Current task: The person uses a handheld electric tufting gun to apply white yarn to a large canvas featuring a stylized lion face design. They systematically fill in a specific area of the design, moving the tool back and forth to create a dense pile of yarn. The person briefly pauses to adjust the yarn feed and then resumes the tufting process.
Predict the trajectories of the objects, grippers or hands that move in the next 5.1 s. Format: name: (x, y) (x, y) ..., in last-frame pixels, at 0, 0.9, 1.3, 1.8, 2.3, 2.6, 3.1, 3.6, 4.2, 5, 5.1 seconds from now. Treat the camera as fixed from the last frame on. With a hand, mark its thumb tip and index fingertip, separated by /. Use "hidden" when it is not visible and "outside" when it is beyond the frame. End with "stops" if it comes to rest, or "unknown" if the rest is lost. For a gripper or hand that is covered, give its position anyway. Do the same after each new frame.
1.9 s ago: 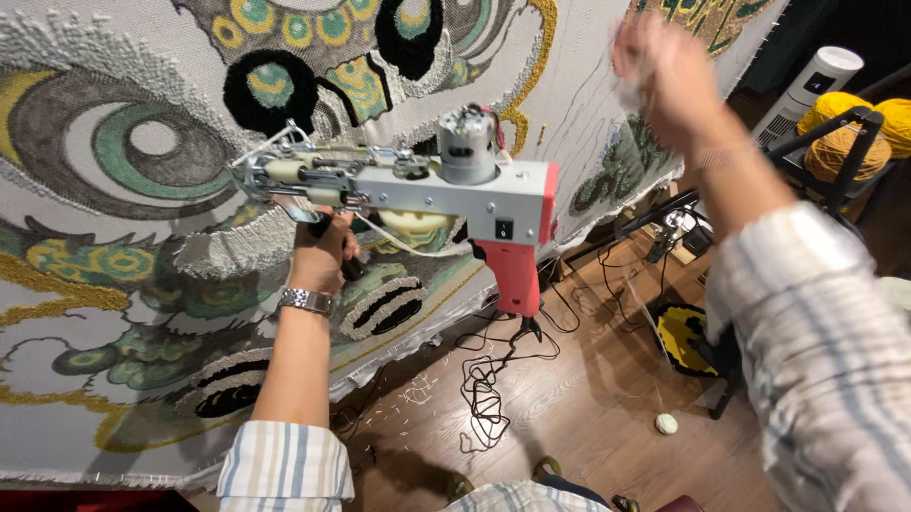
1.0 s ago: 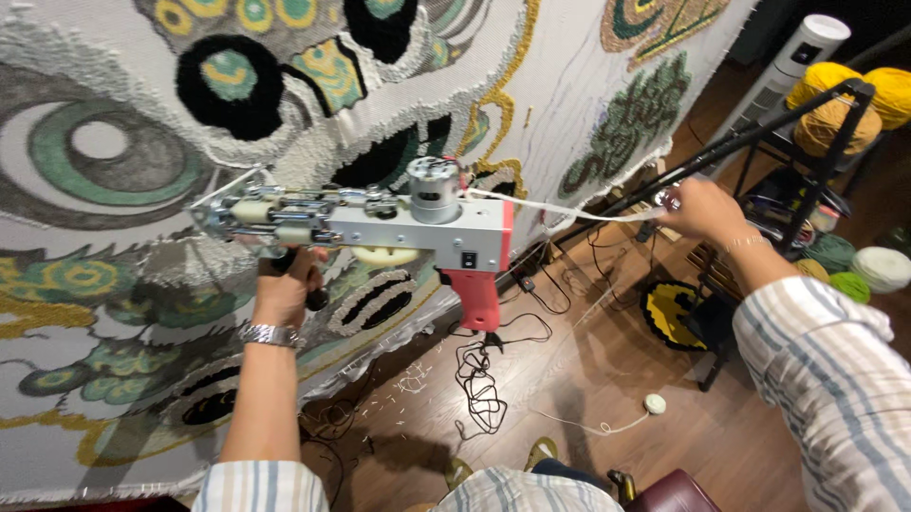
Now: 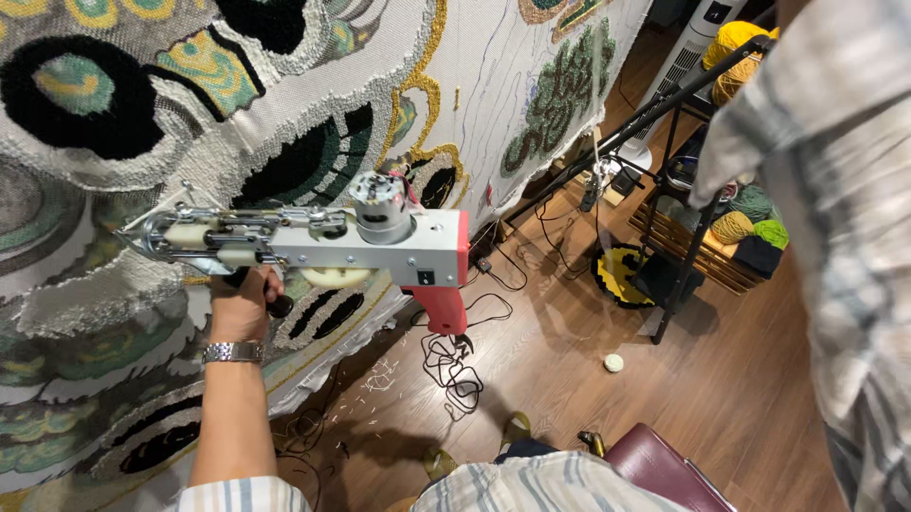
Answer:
grey and pink tufting gun: (335, 249) (376, 240) (429, 194) (458, 181) (461, 172) (451, 184) (439, 188) (432, 188) (395, 183) (372, 194) (380, 191)
white yarn strand: (598, 178) (534, 207) (383, 280) (378, 280) (383, 278) (377, 289) (370, 294) (364, 290) (345, 276) stops
left hand: (264, 263)/(263, 271) (293, 257)/(289, 262) (338, 229)/(344, 225) (363, 230)/(371, 224) (374, 217)/(380, 218) (375, 217)/(378, 232) (368, 222)/(370, 238) (360, 222)/(363, 239) (327, 210)/(323, 222) (309, 216)/(292, 226) (309, 220)/(291, 228)
right hand: (691, 22)/(654, 49) (533, 183)/(519, 156) (487, 227)/(472, 222) (505, 218)/(492, 227) (507, 216)/(497, 224) (493, 229)/(487, 231) (480, 232)/(475, 234) (467, 231)/(461, 242) (419, 229)/(432, 238) (391, 246)/(403, 230) (399, 241)/(412, 243)

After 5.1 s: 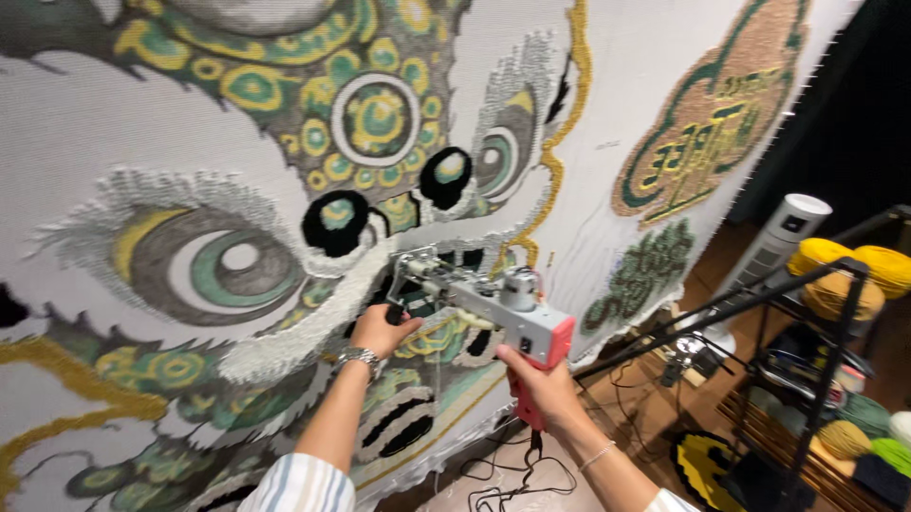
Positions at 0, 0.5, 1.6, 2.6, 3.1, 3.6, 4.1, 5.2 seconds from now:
grey and pink tufting gun: (487, 309) (481, 317) (480, 313) (483, 304) (482, 303) (498, 304) (543, 298) (538, 322)
white yarn strand: (437, 377) (434, 368) (448, 363) (453, 369) (449, 369) (445, 365) (479, 366) (459, 404)
left hand: (420, 321)/(402, 325) (400, 317)/(390, 325) (390, 312)/(381, 314) (388, 296)/(380, 309) (390, 293)/(380, 307) (428, 301)/(414, 304) (479, 309)/(477, 314) (461, 351)/(467, 353)
right hand: (501, 352)/(509, 357) (494, 368)/(499, 374) (484, 365)/(490, 379) (484, 355)/(491, 369) (484, 355)/(491, 370) (507, 357)/(513, 366) (582, 350)/(564, 351) (571, 370)/(548, 372)

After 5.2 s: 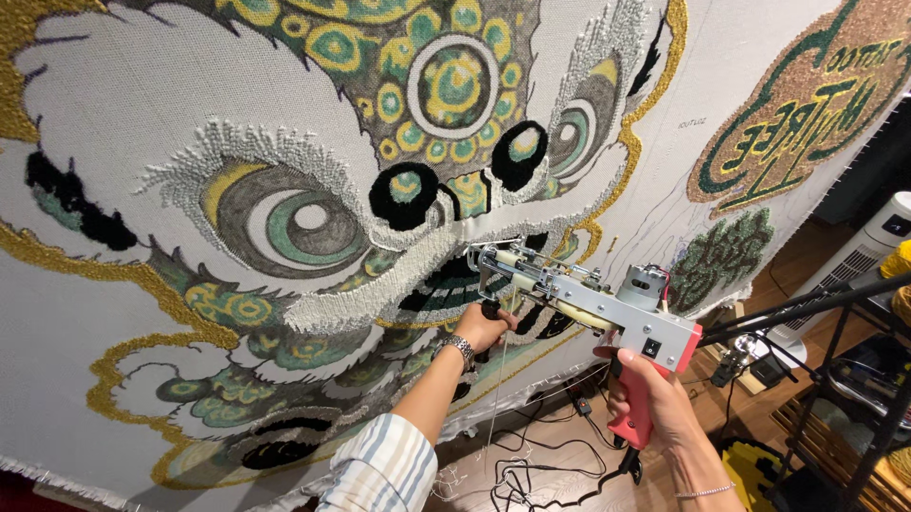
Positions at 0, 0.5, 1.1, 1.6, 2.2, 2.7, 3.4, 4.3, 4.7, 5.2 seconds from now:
grey and pink tufting gun: (592, 303) (586, 300) (596, 304) (588, 302) (589, 300) (587, 304) (575, 296) (519, 304) stops
white yarn strand: (500, 373) (497, 369) (502, 372) (498, 371) (496, 371) (497, 374) (490, 366) (478, 346) (483, 349) (492, 349)
left hand: (507, 323)/(513, 325) (506, 320)/(506, 323) (515, 321)/(515, 321) (506, 320)/(510, 323) (508, 319)/(509, 324) (510, 319)/(508, 325) (499, 310)/(500, 314) (462, 297)/(449, 303) (445, 283)/(433, 286) (444, 276)/(434, 283)
right hand: (624, 354)/(598, 353) (617, 349)/(593, 351) (637, 356)/(607, 363) (626, 352)/(595, 356) (626, 351)/(594, 358) (624, 357)/(593, 360) (604, 347)/(579, 351) (520, 359)/(527, 362) (514, 355)/(518, 371) (516, 350)/(519, 368)

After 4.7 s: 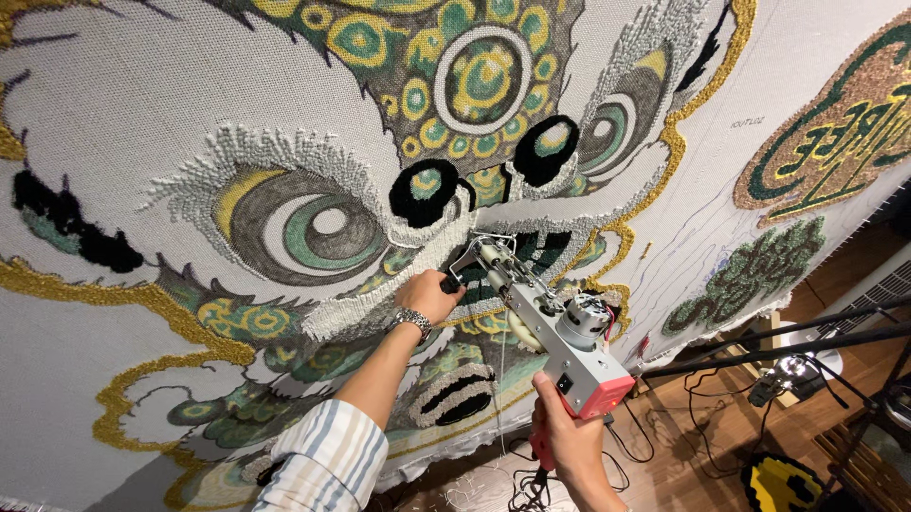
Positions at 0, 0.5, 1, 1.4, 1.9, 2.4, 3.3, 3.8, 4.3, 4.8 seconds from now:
grey and pink tufting gun: (548, 320) (550, 315) (547, 313) (550, 307) (548, 304) (553, 299) (557, 295) (561, 293) (621, 295) (656, 304)
white yarn strand: (503, 363) (513, 364) (510, 355) (511, 345) (521, 354) (517, 342) (521, 344) (524, 344) (569, 361) (568, 372)
left hand: (465, 291)/(452, 293) (464, 284)/(453, 290) (465, 279)/(449, 289) (464, 274)/(452, 284) (466, 268)/(450, 285) (466, 265)/(451, 277) (470, 260)/(455, 269) (474, 264)/(454, 270) (546, 294)/(537, 273) (568, 295)/(566, 285)
right hand: (540, 378)/(544, 395) (542, 373)/(544, 392) (541, 374)/(545, 390) (544, 368)/(549, 378) (544, 366)/(551, 376) (549, 367)/(555, 377) (554, 364)/(559, 381) (563, 363)/(566, 373) (663, 366)/(641, 367) (708, 374)/(672, 369)

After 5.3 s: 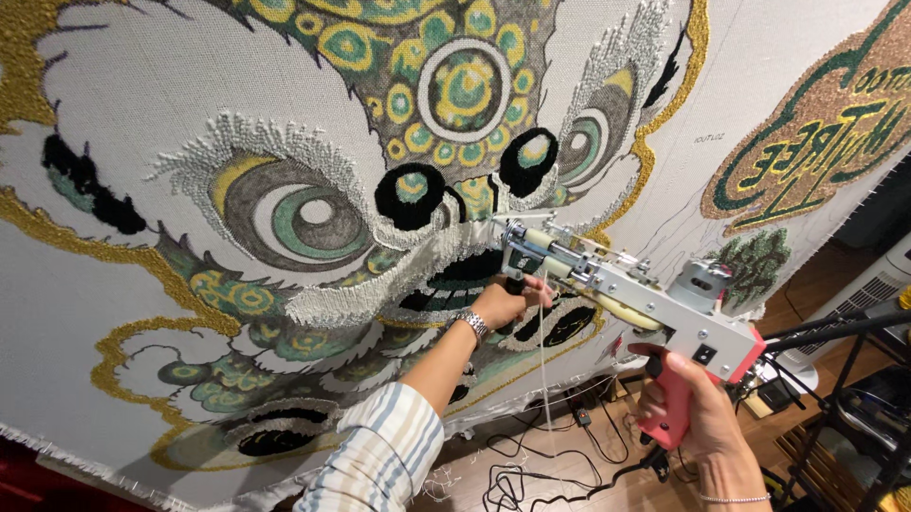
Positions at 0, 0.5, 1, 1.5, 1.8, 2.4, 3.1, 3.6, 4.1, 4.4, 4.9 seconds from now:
grey and pink tufting gun: (633, 297) (602, 301) (592, 299) (575, 297) (542, 295) (525, 296) (531, 287) (536, 281) (549, 290) (593, 286) (636, 294)
white yarn strand: (544, 363) (526, 366) (514, 366) (513, 366) (520, 364) (516, 355) (514, 351) (518, 347) (510, 342) (517, 351) (522, 364)
left hand: (547, 292)/(547, 293) (530, 314)/(531, 316) (517, 316)/(517, 321) (512, 307)/(510, 310) (479, 295)/(464, 296) (433, 270)/(426, 265) (436, 263)/(429, 258) (438, 260)/(431, 252) (472, 269)/(459, 269) (527, 282)/(519, 268) (547, 291)/(545, 295)
right hand: (672, 358)/(632, 349) (639, 360)/(618, 362) (623, 353)/(604, 357) (592, 349)/(586, 350) (549, 349)/(557, 361) (521, 349)/(525, 361) (525, 343)/(530, 358) (529, 336)/(534, 355) (548, 345)/(553, 356) (618, 345)/(611, 350) (672, 359)/(633, 348)

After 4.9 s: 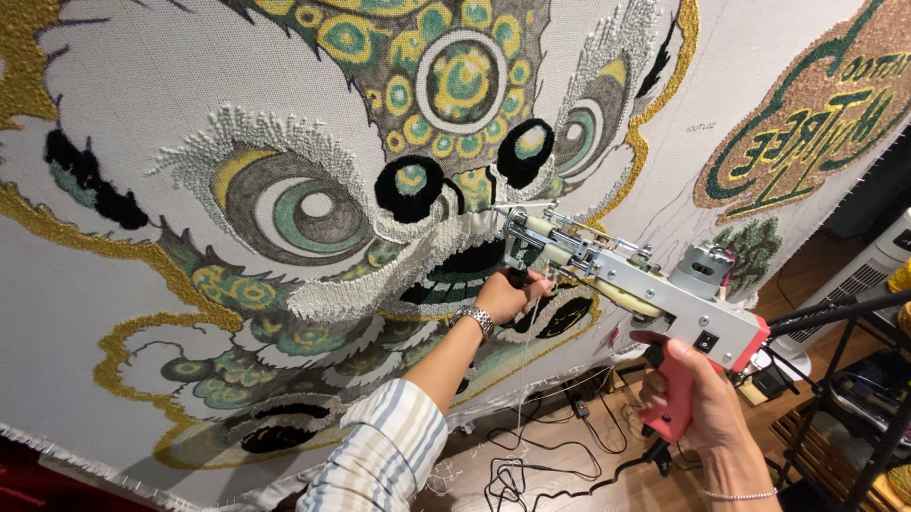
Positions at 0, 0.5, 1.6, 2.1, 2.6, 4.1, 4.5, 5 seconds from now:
grey and pink tufting gun: (636, 283) (603, 294) (584, 283) (533, 285) (523, 286) (538, 273) (575, 285) (634, 285)
white yarn strand: (524, 356) (506, 362) (491, 356) (496, 345) (495, 341) (516, 338) (542, 341) (552, 358)
left hand: (547, 283)/(546, 287) (527, 305)/(526, 308) (504, 304)/(501, 308) (460, 271)/(443, 273) (438, 259)/(431, 255) (451, 246)/(437, 245) (521, 274)/(509, 260) (557, 282)/(553, 285)
right hand: (674, 345)/(634, 336) (636, 349)/(620, 355) (609, 332)/(589, 336) (536, 341)/(546, 337) (520, 342)/(524, 351) (534, 330)/(540, 347) (592, 345)/(587, 340) (674, 352)/(640, 343)

